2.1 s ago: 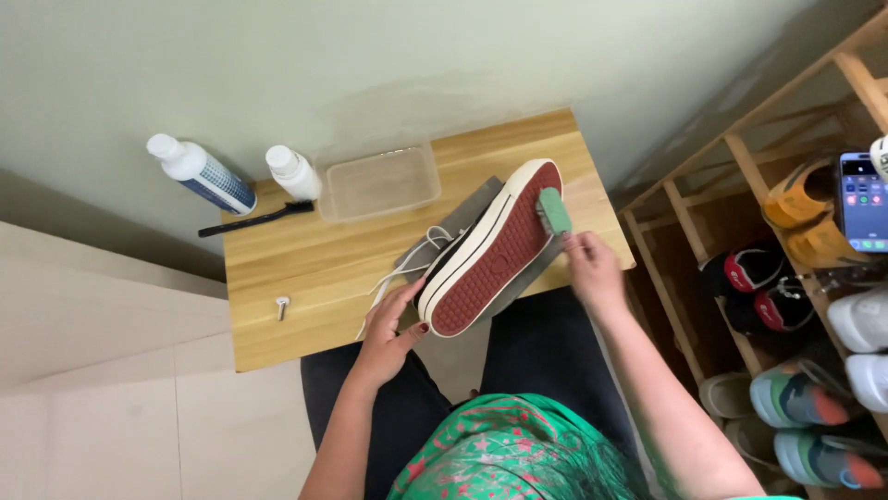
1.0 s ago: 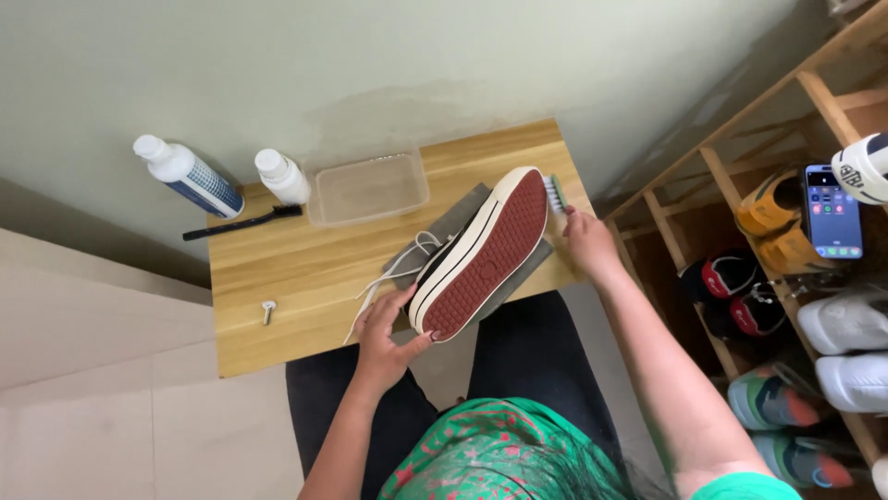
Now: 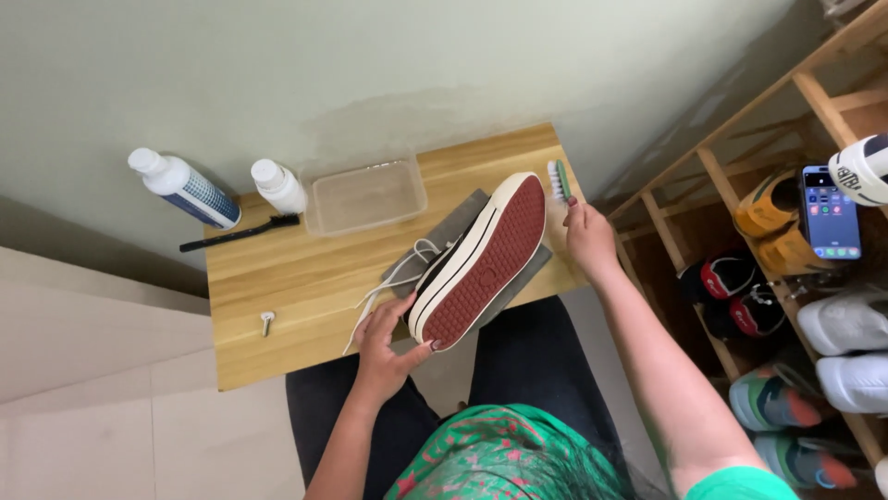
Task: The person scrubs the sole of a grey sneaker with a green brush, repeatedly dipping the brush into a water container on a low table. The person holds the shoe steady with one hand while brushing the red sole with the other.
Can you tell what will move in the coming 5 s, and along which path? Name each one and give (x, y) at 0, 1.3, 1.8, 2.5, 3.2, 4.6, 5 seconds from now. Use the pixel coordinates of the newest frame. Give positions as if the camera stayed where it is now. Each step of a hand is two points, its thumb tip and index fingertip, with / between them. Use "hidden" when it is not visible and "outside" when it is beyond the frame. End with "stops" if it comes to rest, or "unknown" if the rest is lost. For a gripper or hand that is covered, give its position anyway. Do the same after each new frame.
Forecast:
green scrubbing brush: (569, 197) (558, 213) (552, 220) (559, 223) (555, 217) (577, 216) (573, 213)
left hand: (437, 349)/(414, 297) (436, 348)/(412, 297) (435, 347)/(411, 295) (438, 347)/(412, 295) (437, 350)/(412, 297) (725, 326)/(748, 292) (685, 359)/(701, 315)
right hand: (573, 206)/(560, 229) (565, 220)/(554, 243) (564, 224)/(555, 246) (565, 229)/(557, 252) (561, 221)/(557, 229) (586, 224)/(570, 231) (586, 222)/(570, 229)

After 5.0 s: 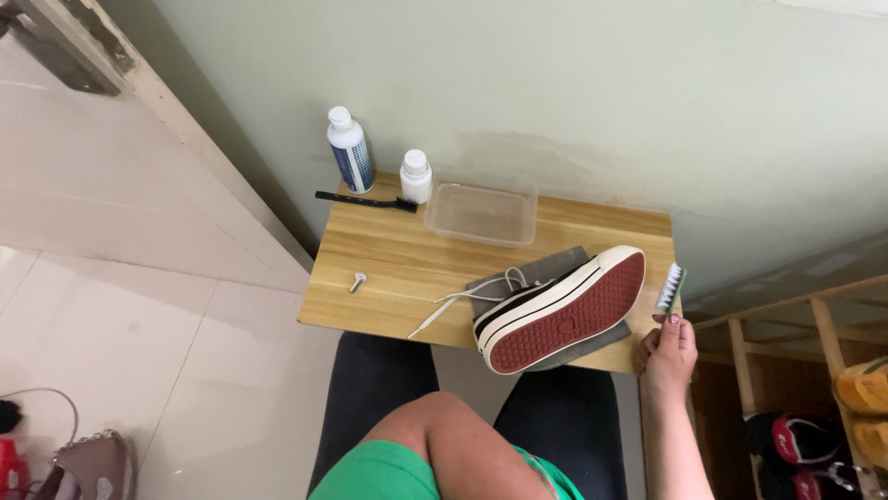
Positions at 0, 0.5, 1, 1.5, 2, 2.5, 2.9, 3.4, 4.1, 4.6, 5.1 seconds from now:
green scrubbing brush: (669, 306) (671, 311) (683, 327) (655, 300) (654, 287) (662, 282) (639, 287) (620, 298) (617, 319) (614, 336) (626, 325)
right hand: (680, 319)/(660, 319) (680, 321)/(661, 322) (687, 337)/(681, 336) (660, 311)/(649, 305) (660, 302)/(646, 301) (664, 299)/(651, 300) (645, 307)/(636, 300) (634, 316)/(624, 315) (611, 343)/(609, 334) (605, 358)/(604, 348) (616, 344)/(614, 338)

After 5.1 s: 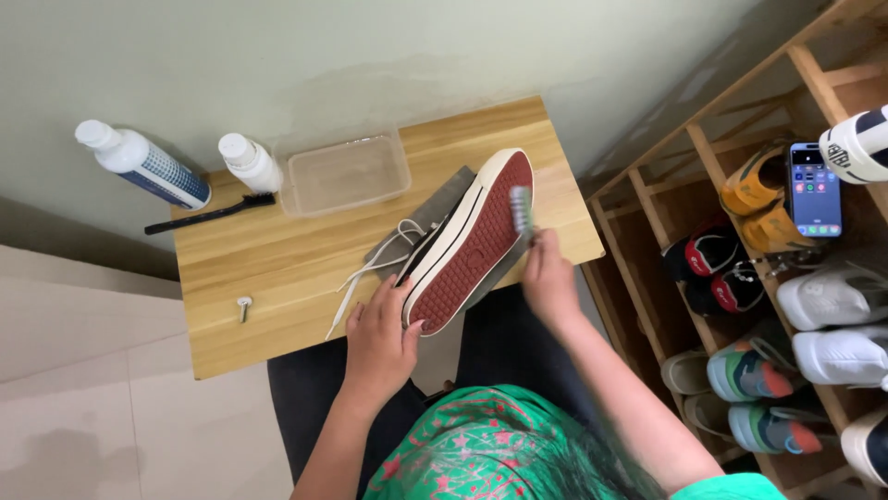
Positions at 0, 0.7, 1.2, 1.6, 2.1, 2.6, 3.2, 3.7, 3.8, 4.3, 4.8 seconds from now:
green scrubbing brush: (529, 226) (529, 193) (527, 195) (539, 203) (536, 218) (519, 225) (534, 241) (479, 192) (447, 183) (361, 162) (361, 159)
sneaker with red sole: (466, 243) (465, 245) (465, 247) (467, 245) (467, 245) (468, 245) (468, 246) (465, 248) (463, 251) (450, 256) (445, 250)
right hand: (525, 249)/(522, 243) (530, 208)/(525, 199) (533, 212)/(525, 203) (535, 218)/(530, 211) (529, 234)/(526, 225) (516, 249)/(517, 236) (527, 261)/(525, 252) (482, 216)/(485, 198) (457, 208)/(455, 186) (376, 160)/(364, 155) (379, 159)/(366, 160)

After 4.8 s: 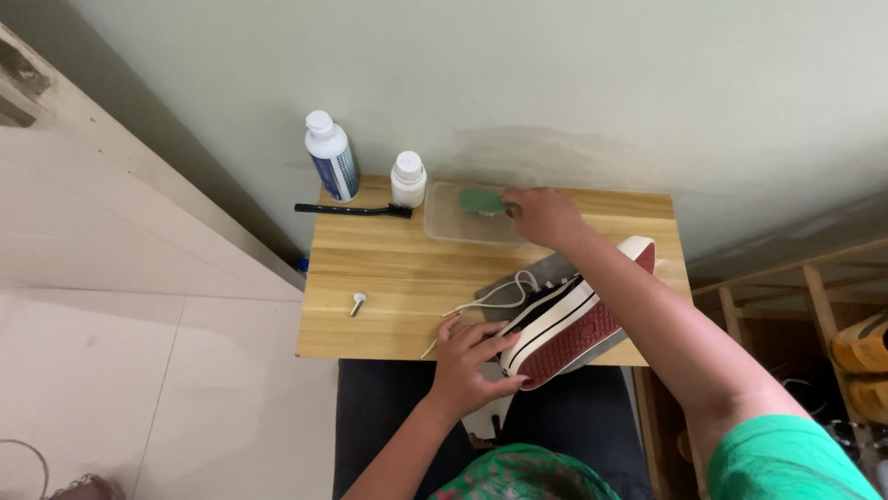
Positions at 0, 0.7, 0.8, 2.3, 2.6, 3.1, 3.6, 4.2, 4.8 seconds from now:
green scrubbing brush: (498, 204) (527, 196) (524, 195) (541, 206) (628, 242) (607, 326) (618, 315) (644, 303) (642, 307)
right hand: (516, 210)/(500, 206) (541, 203)/(530, 195) (542, 201)/(534, 196) (559, 215)/(557, 206) (635, 254)/(645, 242) (619, 329)/(629, 321) (629, 310)/(638, 307) (649, 307)/(657, 301) (653, 307)/(662, 301)

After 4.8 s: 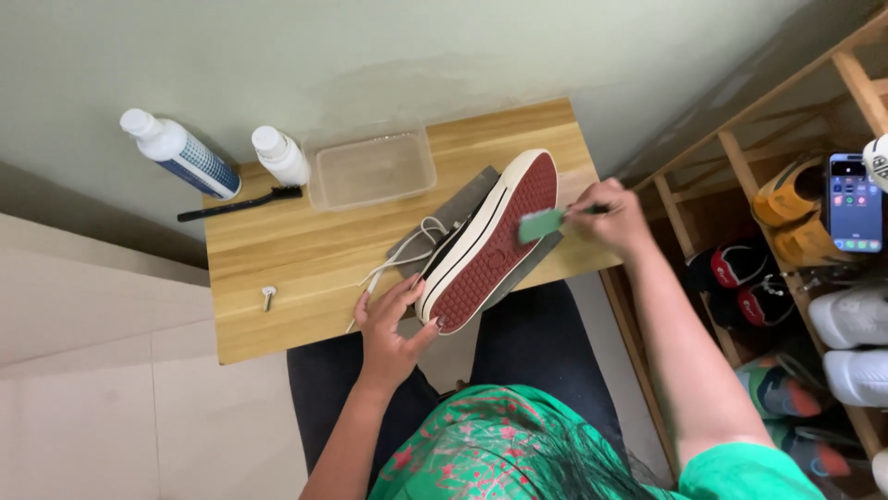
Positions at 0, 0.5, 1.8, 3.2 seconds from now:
green scrubbing brush: (558, 218) (558, 203) (566, 185) (579, 193)
right hand: (568, 216)/(574, 207) (564, 204)/(571, 194) (567, 189)/(575, 179) (581, 199)/(587, 189)

